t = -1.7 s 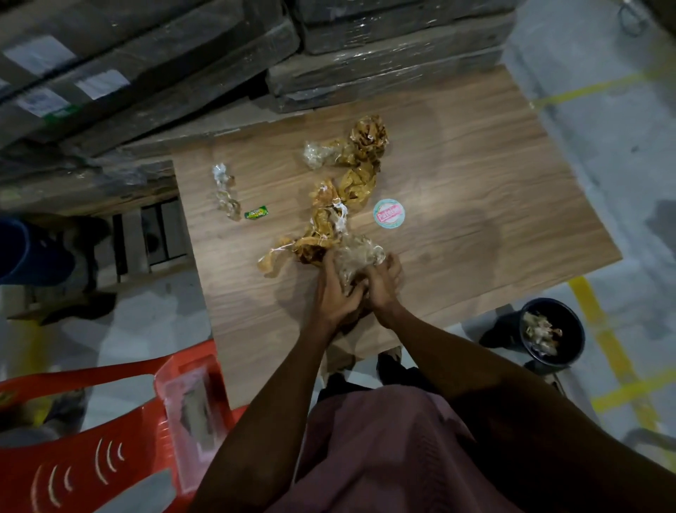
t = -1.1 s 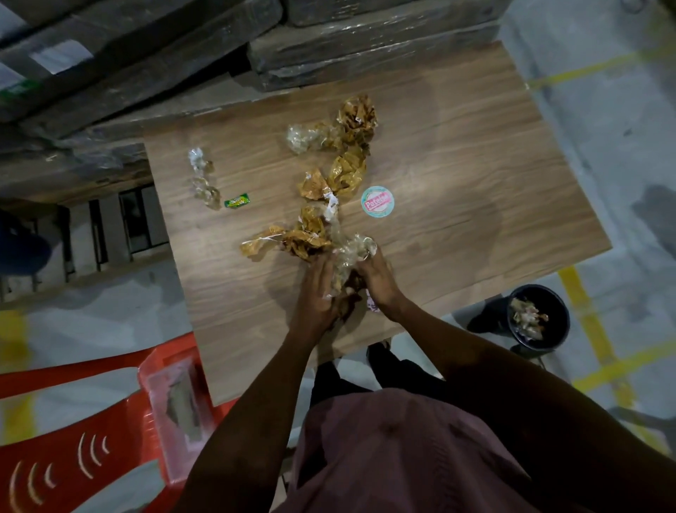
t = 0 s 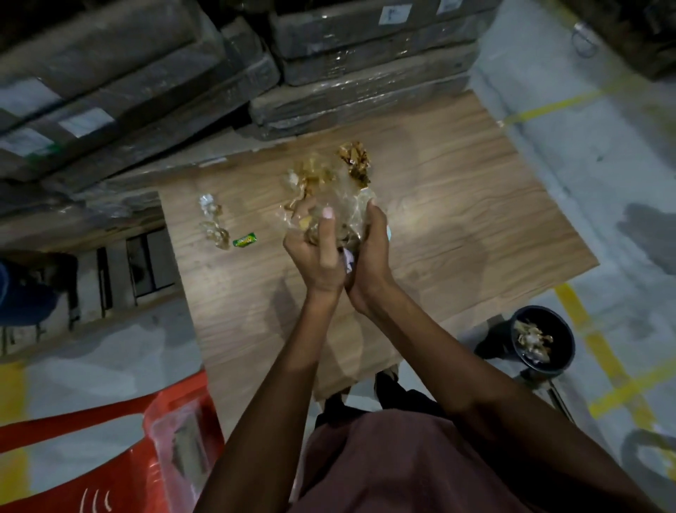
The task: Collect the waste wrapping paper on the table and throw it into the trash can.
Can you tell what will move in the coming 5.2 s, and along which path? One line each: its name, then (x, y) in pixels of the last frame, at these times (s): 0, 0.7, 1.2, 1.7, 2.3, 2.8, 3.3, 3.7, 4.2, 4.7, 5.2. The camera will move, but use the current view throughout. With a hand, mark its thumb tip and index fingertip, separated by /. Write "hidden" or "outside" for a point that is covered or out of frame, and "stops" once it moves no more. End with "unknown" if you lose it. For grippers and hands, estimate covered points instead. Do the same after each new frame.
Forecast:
bunch of crumpled clear plastic wrappers: (336, 206) (490, 180) (631, 204) outside (601, 336) (539, 341) (530, 334) (540, 333) (543, 341) stops
left hand: (324, 206)/(326, 205) (500, 158)/(507, 201) outside outside (655, 296)/(623, 310) (583, 309)/(572, 327) (570, 300)/(553, 308) (589, 299)/(569, 309) (609, 303)/(606, 316) (629, 293)/(628, 295) (470, 256)/(472, 254)
right hand: (368, 210)/(332, 210) (548, 192)/(500, 176) outside outside (668, 335)/(654, 328) (585, 336)/(566, 345) (556, 330)/(556, 328) (570, 335)/(574, 330) (618, 337)/(610, 338) (632, 312)/(617, 311) (527, 262)/(522, 253)

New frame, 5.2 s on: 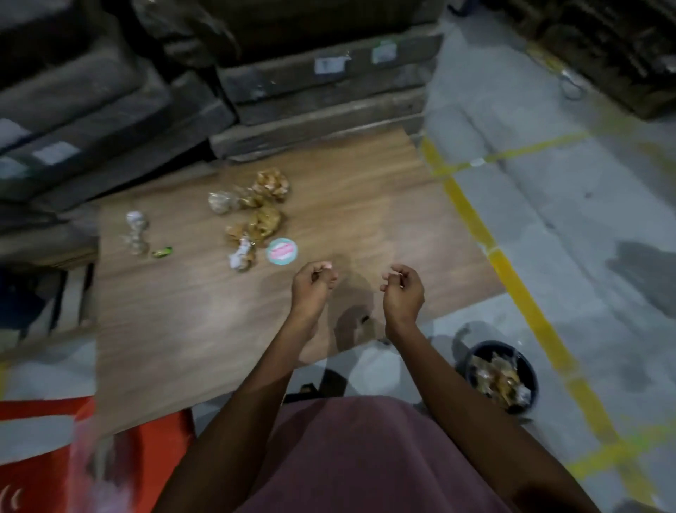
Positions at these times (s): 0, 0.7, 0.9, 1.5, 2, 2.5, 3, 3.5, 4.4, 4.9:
bunch of crumpled brown and clear wrappers: (256, 214) (256, 214) (252, 215) (251, 227) (248, 252) (250, 256) (248, 254) (256, 266) (298, 212) (475, 238)
left hand: (328, 268)/(332, 267) (177, 243)/(176, 238) (159, 238)/(136, 228) (207, 230)/(192, 230) (208, 252)/(193, 248) (256, 279)/(212, 245) (244, 262)/(226, 244) (253, 274)/(246, 265) (285, 224)/(279, 175) (489, 238)/(474, 200)
right hand: (395, 278)/(388, 269) (259, 217)/(261, 212) (251, 203)/(259, 189) (237, 212)/(246, 197) (245, 240)/(253, 217) (242, 249)/(234, 226) (223, 262)/(238, 248) (240, 259)/(255, 270) (301, 188)/(297, 184) (503, 208)/(465, 204)

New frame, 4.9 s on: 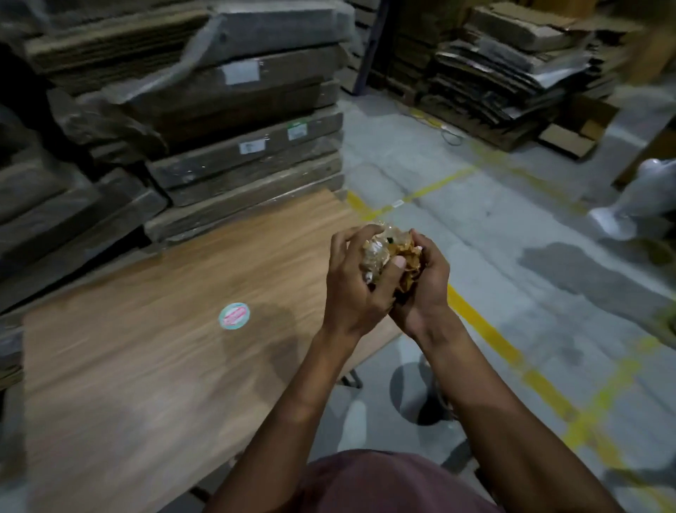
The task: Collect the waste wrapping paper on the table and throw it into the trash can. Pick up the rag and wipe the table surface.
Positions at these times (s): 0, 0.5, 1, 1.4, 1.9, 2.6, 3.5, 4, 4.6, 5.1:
bunch of crumpled brown and clear wrappers: (392, 259) (538, 300) (526, 333) (491, 364) (478, 377) (482, 369) hidden hidden hidden hidden
left hand: (397, 255)/(382, 230) (535, 272)/(522, 282) (523, 313)/(506, 315) (481, 348)/(474, 355) (473, 375)/(475, 364) (469, 366)/(474, 356) (344, 345)/(343, 338) (168, 404)/(170, 394) outside outside
right hand: (403, 233)/(379, 235) (563, 299)/(524, 287) (539, 331)/(521, 330) (504, 363)/(505, 366) (475, 375)/(485, 379) (500, 376)/(503, 381) (387, 317)/(388, 305) (234, 331)/(231, 316) (52, 482)/(32, 481) outside

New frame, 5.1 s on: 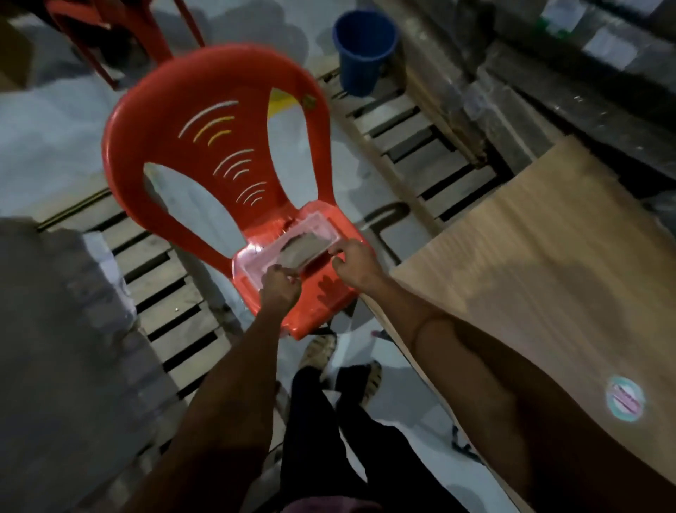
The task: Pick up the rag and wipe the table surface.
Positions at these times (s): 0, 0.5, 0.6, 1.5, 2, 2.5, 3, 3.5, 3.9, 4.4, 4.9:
grey folded rag: (302, 250) (298, 252) (298, 252) (470, 285) (494, 271) (497, 251) (521, 205) (552, 194) (552, 193) (567, 219) (561, 219)
left hand: (295, 282)/(298, 279) (302, 277)/(293, 268) (302, 270)/(294, 264) (494, 240)/(507, 243) (519, 292)/(515, 273) (552, 274)/(527, 250) (580, 223)/(574, 185) (609, 215)/(612, 183) (610, 215)/(614, 185) (624, 242)/(630, 210) (619, 242)/(625, 208)
right hand: (336, 260)/(331, 255) (341, 248)/(338, 244) (345, 246)/(341, 240) (522, 276)/(515, 284) (568, 336)/(587, 336) (591, 332)/(610, 333) (591, 325)/(616, 329) (593, 328)/(624, 330) (592, 328)/(623, 330) (590, 327)/(624, 329) (595, 328)/(626, 330)

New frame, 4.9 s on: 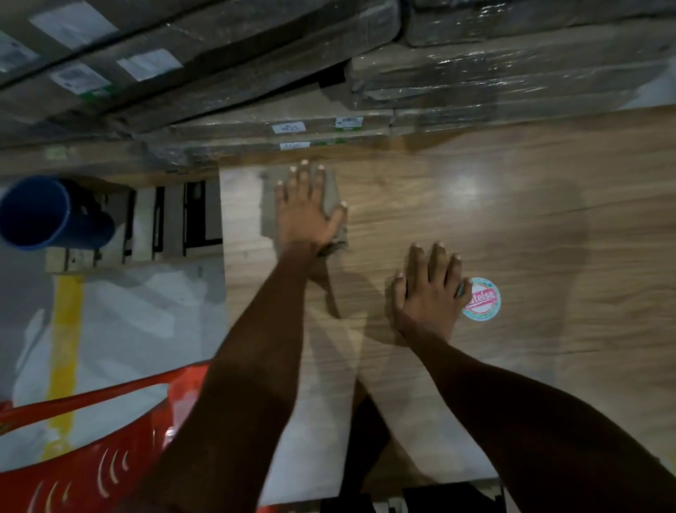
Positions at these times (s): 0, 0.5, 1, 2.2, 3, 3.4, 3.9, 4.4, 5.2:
grey folded rag: (303, 208) (278, 239) (269, 263) (260, 355) (284, 388) (268, 429) (304, 456) (390, 439) (361, 437)
left hand: (340, 202)/(314, 168) (317, 233)/(292, 197) (307, 257)/(278, 222) (297, 344)/(275, 306) (326, 382)/(302, 342) (305, 419)/(278, 379) (341, 443)/(314, 402) (331, 424)/(315, 396) (284, 348)/(274, 316)
right hand: (404, 279)/(423, 249) (403, 277)/(422, 250) (403, 278)/(423, 250) (389, 345)/(408, 318) (390, 345)/(410, 317) (388, 344)/(407, 317) (423, 371)/(424, 352) (374, 468)/(387, 419) (328, 445)/(348, 408)

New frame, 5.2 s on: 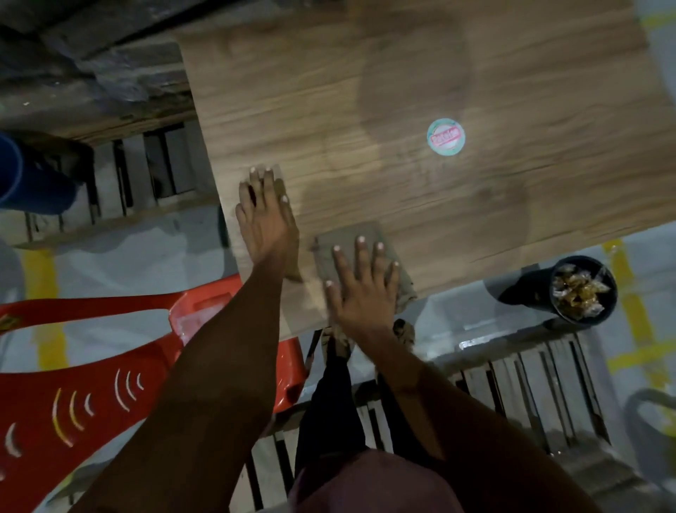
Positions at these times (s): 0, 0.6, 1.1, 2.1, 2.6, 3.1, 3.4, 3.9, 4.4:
grey folded rag: (361, 267) (375, 219) (368, 187) (340, 111) (320, 72) (315, 38) (315, 50) (359, 39) (366, 37)
left hand: (279, 197)/(263, 170) (277, 198)/(263, 172) (279, 197)/(266, 173) (281, 130)/(262, 115) (267, 100)/(248, 81) (267, 100)/(246, 81) (265, 99)/(247, 79) (320, 80)/(310, 67) (328, 71)/(313, 65)
right hand: (333, 279)/(346, 245) (347, 229)/(360, 198) (341, 192)/(356, 164) (314, 120)/(322, 90) (294, 80)/(299, 53) (286, 42)/(296, 15) (290, 66)/(291, 38) (331, 44)/(337, 18) (344, 54)/(338, 31)

